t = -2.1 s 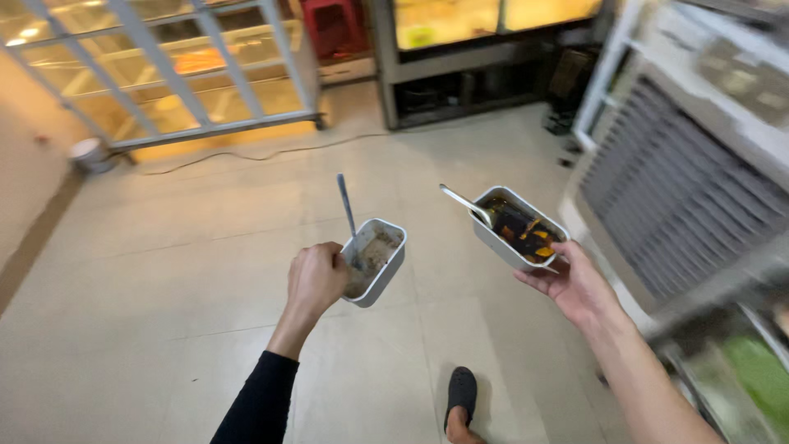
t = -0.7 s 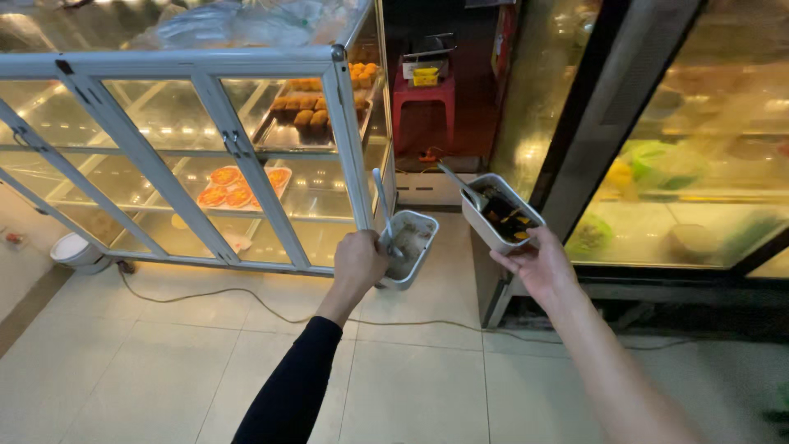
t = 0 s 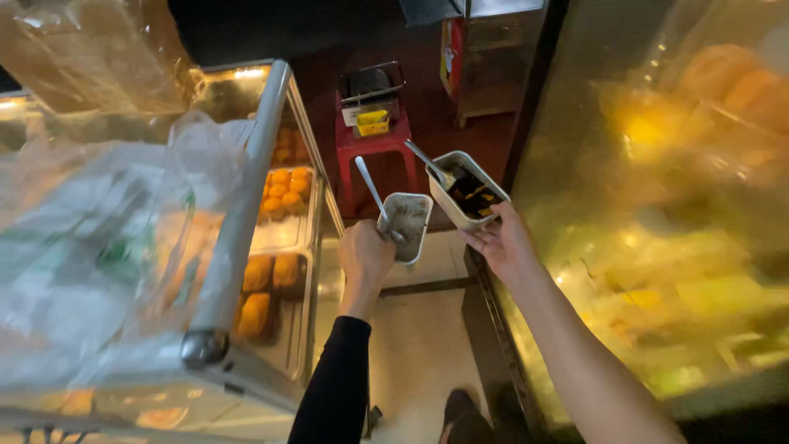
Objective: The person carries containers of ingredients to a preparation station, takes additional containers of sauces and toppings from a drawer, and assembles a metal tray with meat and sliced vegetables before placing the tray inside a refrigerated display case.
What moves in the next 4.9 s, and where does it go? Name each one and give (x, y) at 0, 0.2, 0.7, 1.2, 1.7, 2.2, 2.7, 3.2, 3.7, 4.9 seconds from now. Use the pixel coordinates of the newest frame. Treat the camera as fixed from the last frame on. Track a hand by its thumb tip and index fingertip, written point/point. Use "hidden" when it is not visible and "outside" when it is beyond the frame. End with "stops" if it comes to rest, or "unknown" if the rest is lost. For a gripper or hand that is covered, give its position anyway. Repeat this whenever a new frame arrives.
white tub of grey pâté with spoon: (406, 226) (391, 155) (379, 70) (378, 33) (375, 29) (362, 50) (363, 72) stops
white tub of dark sauce with spoon: (467, 191) (450, 143) (440, 71) (454, 33) (449, 4) (419, 4) (387, 12) (376, 28) (368, 46) (365, 107)
left hand: (382, 239)/(378, 238) (375, 154)/(370, 159) (366, 61)/(361, 68) (366, 22)/(363, 25) (369, 19)/(366, 24) (361, 44)/(358, 48) (366, 67)/(366, 73) (364, 64)/(364, 70) (372, 17)/(371, 21) (368, 70)/(368, 75)
right hand: (495, 205)/(487, 204) (470, 143)/(468, 144) (448, 52)/(447, 56) (456, 10)/(454, 12) outside outside outside outside outside/(377, 1) (384, 49)/(380, 57)

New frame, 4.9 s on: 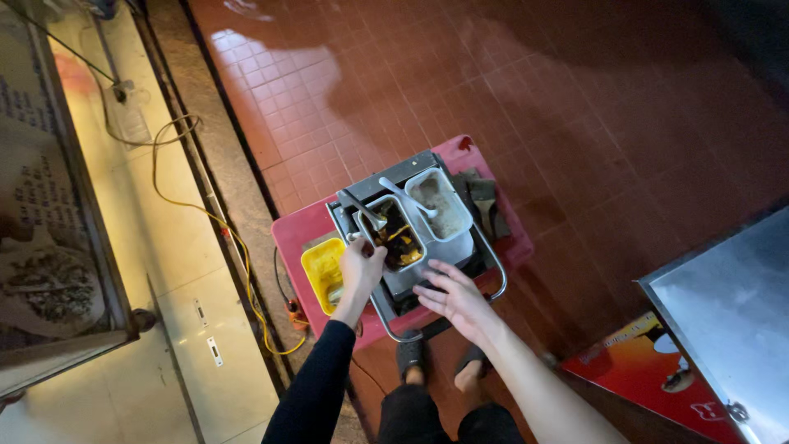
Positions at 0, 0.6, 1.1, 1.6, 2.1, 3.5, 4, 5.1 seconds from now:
white tub of dark sauce with spoon: (391, 233) (384, 226) (373, 219) (373, 219) (373, 219) (373, 219) (373, 219) hidden
left hand: (381, 247)/(372, 251) (395, 243)/(373, 243) outside outside outside outside outside outside
right hand: (436, 277)/(430, 263) (491, 299)/(479, 283) outside outside outside outside outside outside

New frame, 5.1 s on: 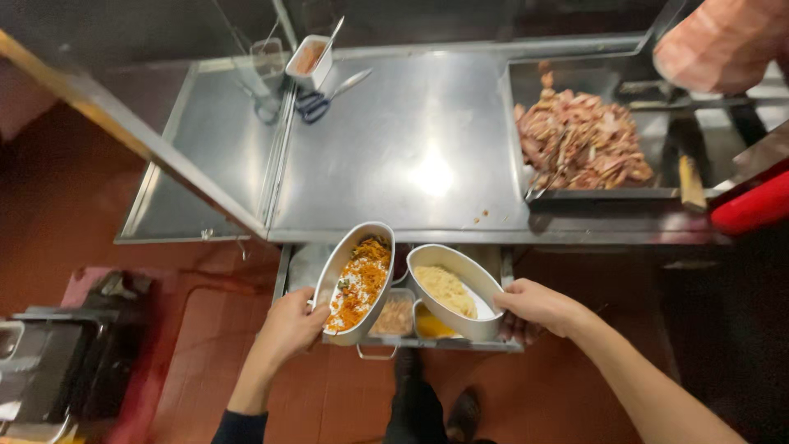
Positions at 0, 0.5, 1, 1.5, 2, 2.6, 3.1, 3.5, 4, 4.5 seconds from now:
oval tin of orange shreds: (356, 282) (393, 126) (423, 80) (441, 69) stops
oval tin of pale yellow floss: (454, 290) (484, 101) (483, 69) stops
oval tin of red pieces: (401, 261) (401, 261) (401, 261) (401, 261) (401, 261) (401, 261) (392, 262) (378, 294) (362, 136) (399, 81)
left hand: (325, 307)/(325, 305) (372, 149)/(374, 149) (408, 91)/(408, 92) (431, 74)/(430, 79) (426, 70)/(408, 67) (378, 249)/(371, 258) (380, 266)/(373, 272) (345, 303)/(335, 306) (338, 157)/(335, 168) (389, 85)/(385, 92)
right hand: (499, 304)/(494, 317) (496, 133)/(490, 140) (494, 87)/(490, 96) (506, 87)/(502, 93) (510, 71)/(510, 84) (455, 178)/(453, 190) (452, 232)/(454, 241) (430, 222)/(429, 230) (439, 137)/(436, 147) (479, 110)/(474, 121)

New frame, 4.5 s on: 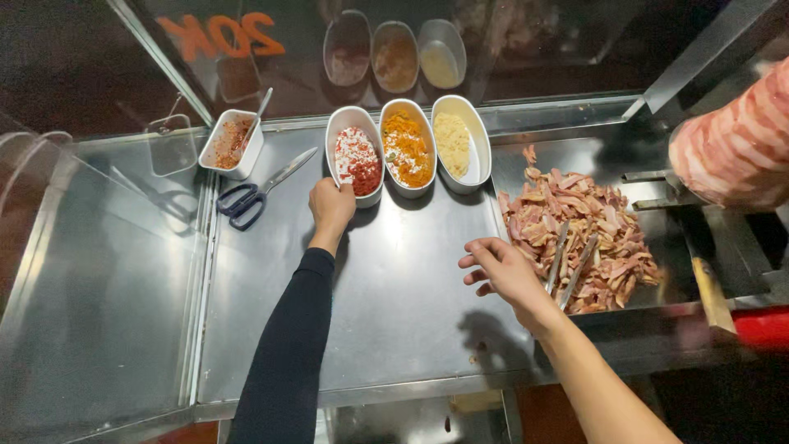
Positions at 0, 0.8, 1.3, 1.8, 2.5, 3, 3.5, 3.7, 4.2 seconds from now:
tub of yellow sauce with spoon: outside outside outside outside (455, 301) (480, 229) stops
left hand: (344, 181)/(340, 187) (403, 321)/(402, 303) outside/(431, 443) outside (434, 293)/(422, 297) (465, 227)/(451, 230) (445, 247)/(440, 242) (404, 386)/(402, 377) outside/(364, 429)
right hand: (474, 247)/(466, 253) (490, 313)/(480, 315) (528, 437)/(519, 440) (540, 438)/(529, 439) (556, 336)/(543, 339) (563, 317)/(551, 316) (537, 327)/(527, 329) (490, 354)/(482, 355) (460, 433)/(455, 432)

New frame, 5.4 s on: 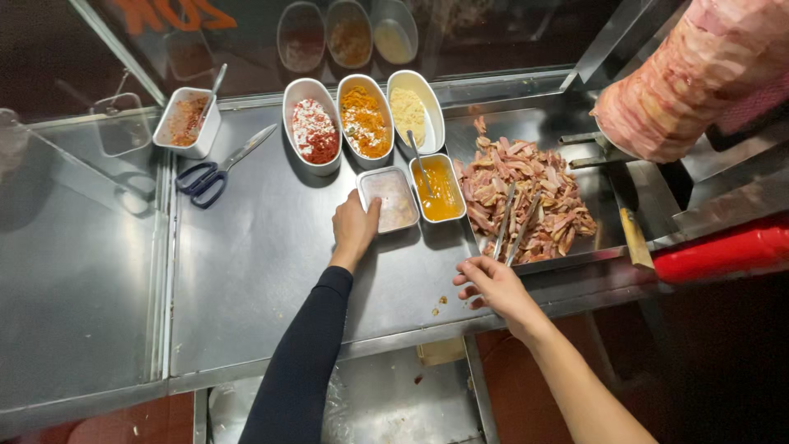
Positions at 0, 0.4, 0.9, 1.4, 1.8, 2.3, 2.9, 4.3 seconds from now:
stainless steel drawer: (364, 397) (364, 397) (364, 397) (349, 413) (346, 396) (335, 356) outside hidden
left hand: (378, 199)/(364, 199) (368, 196)/(345, 197) outside outside (338, 441)/(335, 432) (335, 369)/(336, 365) outside/(248, 412) unknown
right hand: (465, 265)/(459, 272) (448, 272)/(442, 280) (419, 397)/(412, 397) outside (447, 421)/(438, 412) (412, 393)/(404, 390) outside unknown

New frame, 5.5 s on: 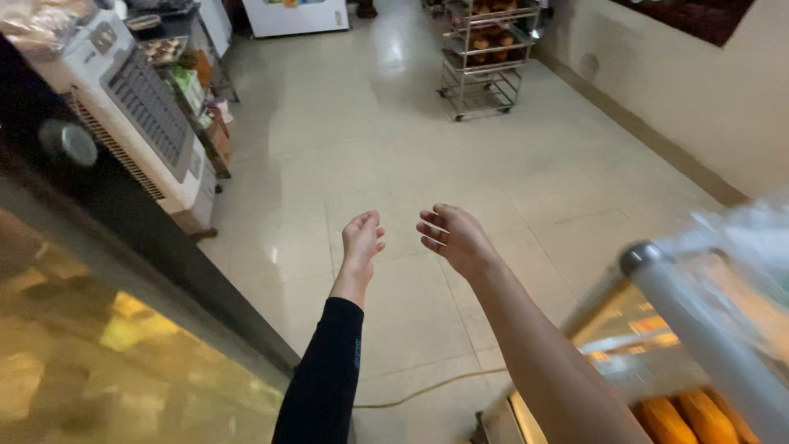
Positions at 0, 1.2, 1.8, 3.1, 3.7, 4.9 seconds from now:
clear snap-lock lid: hidden (116, 37) (116, 37) (116, 37) (115, 37) (137, 0)
left hand: (375, 214)/(376, 215) (230, 19)/(233, 21) outside (143, 26)/(145, 30) (129, 43)/(133, 45) outside
right hand: (439, 202)/(433, 206) outside outside outside (143, 13)/(141, 17) (140, 9)/(143, 17)

